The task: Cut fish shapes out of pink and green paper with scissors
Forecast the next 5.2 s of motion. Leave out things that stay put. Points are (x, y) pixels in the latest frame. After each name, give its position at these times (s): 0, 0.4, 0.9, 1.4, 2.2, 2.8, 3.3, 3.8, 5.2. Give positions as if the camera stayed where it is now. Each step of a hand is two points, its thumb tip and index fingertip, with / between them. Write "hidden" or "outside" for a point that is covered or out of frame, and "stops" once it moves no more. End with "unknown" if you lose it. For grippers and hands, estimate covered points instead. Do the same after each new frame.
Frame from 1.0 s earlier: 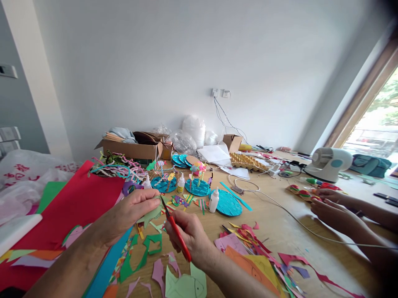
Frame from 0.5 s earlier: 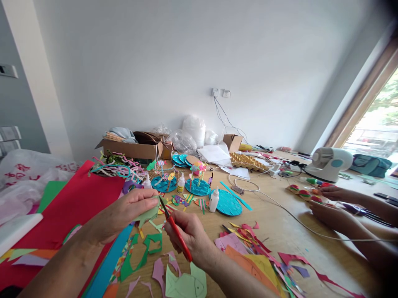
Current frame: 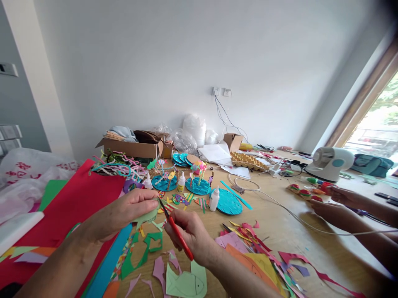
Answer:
red-handled scissors: (175, 228) (175, 230) (173, 233) (172, 237) (186, 207) (186, 207) (187, 206) (188, 206) (195, 206)
small light green paper fish: (147, 216) (144, 218) (139, 221) (133, 227) (161, 207) (169, 206) (172, 202) (150, 183) (85, 236)
left hand: (161, 201)/(156, 211) (156, 206)/(149, 214) (158, 208)/(148, 221) (154, 215)/(132, 219) (165, 200)/(160, 202) (163, 189)/(161, 197) (174, 198)/(170, 207) (150, 182)/(148, 184) (155, 249)/(160, 248)
right hand: (156, 225)/(175, 236) (157, 226)/(173, 238) (156, 230)/(174, 241) (155, 235)/(177, 242) (166, 214)/(176, 212) (173, 213)/(178, 209) (171, 215)/(177, 208) (172, 211)/(179, 209) (183, 220)/(191, 216)

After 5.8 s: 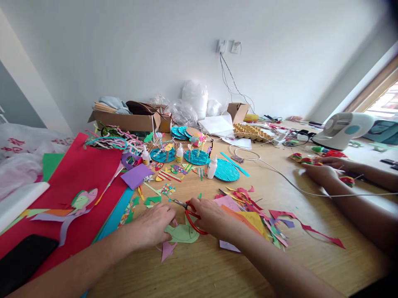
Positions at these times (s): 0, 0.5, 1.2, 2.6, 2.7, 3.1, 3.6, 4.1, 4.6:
red-handled scissors: (189, 214) (198, 204) (201, 174) (183, 201) stops
light green paper with fish drawing: (183, 233) (181, 225) (171, 186) (148, 161) (150, 162) (150, 163) stops
left hand: (167, 236)/(174, 228) (169, 219)/(168, 221) (162, 181)/(153, 182) (171, 172)/(168, 176) (171, 173)/(169, 177) stops
right hand: (200, 220)/(190, 212) (197, 215)/(197, 211) (188, 185)/(195, 180) (168, 197)/(178, 211) (167, 196)/(178, 210) (169, 197)/(180, 210) (167, 196)/(182, 210) (168, 196)/(182, 211) (167, 197)/(178, 210)

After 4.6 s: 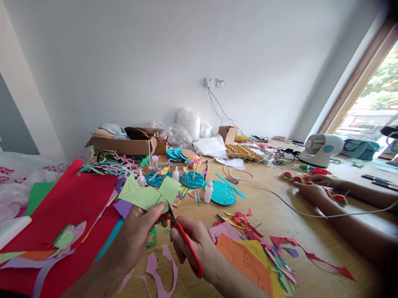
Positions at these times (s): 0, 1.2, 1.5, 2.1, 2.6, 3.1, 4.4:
light green paper with fish drawing: (149, 195) (148, 195) (149, 195) (151, 196) (152, 196) (154, 197) (156, 199)

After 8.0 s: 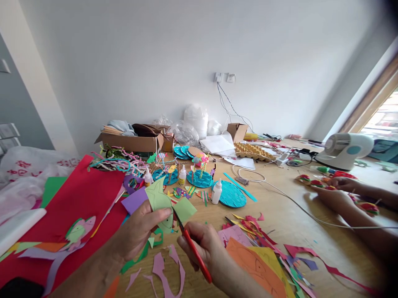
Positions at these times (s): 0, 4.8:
left hand: (174, 209)/(176, 211) (173, 202)/(168, 215)

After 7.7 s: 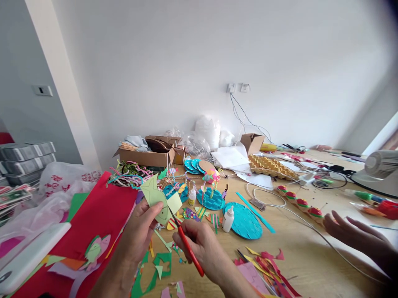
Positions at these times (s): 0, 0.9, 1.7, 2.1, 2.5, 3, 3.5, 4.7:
left hand: (167, 202)/(168, 198) (172, 203)/(171, 203) (174, 206)/(172, 206) (171, 203)/(170, 204) (172, 205)/(171, 210) (173, 204)/(172, 210) (173, 204)/(175, 201) (170, 205)/(174, 200)
right hand: (172, 235)/(183, 247) (170, 229)/(181, 245) stops

